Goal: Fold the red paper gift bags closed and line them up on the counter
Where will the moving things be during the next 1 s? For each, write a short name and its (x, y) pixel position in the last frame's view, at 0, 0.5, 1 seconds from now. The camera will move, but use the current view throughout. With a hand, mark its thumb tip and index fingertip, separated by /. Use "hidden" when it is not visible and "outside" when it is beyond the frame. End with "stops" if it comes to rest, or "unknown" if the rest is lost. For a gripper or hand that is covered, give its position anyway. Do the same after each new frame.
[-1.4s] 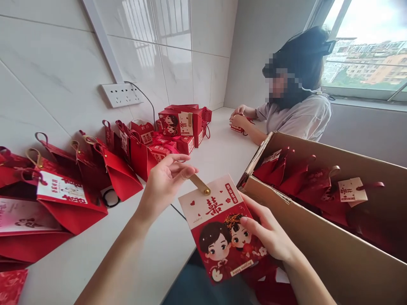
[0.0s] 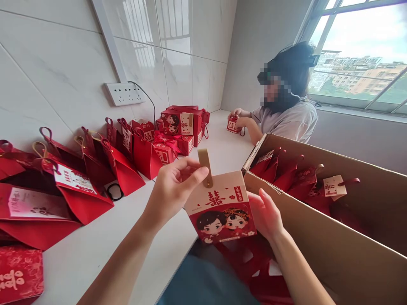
red gift bag with cartoon couple and gold loop: (221, 211) (221, 221) (216, 226)
right hand: (254, 187)/(227, 198) (223, 186)/(212, 182) (213, 185)/(205, 183)

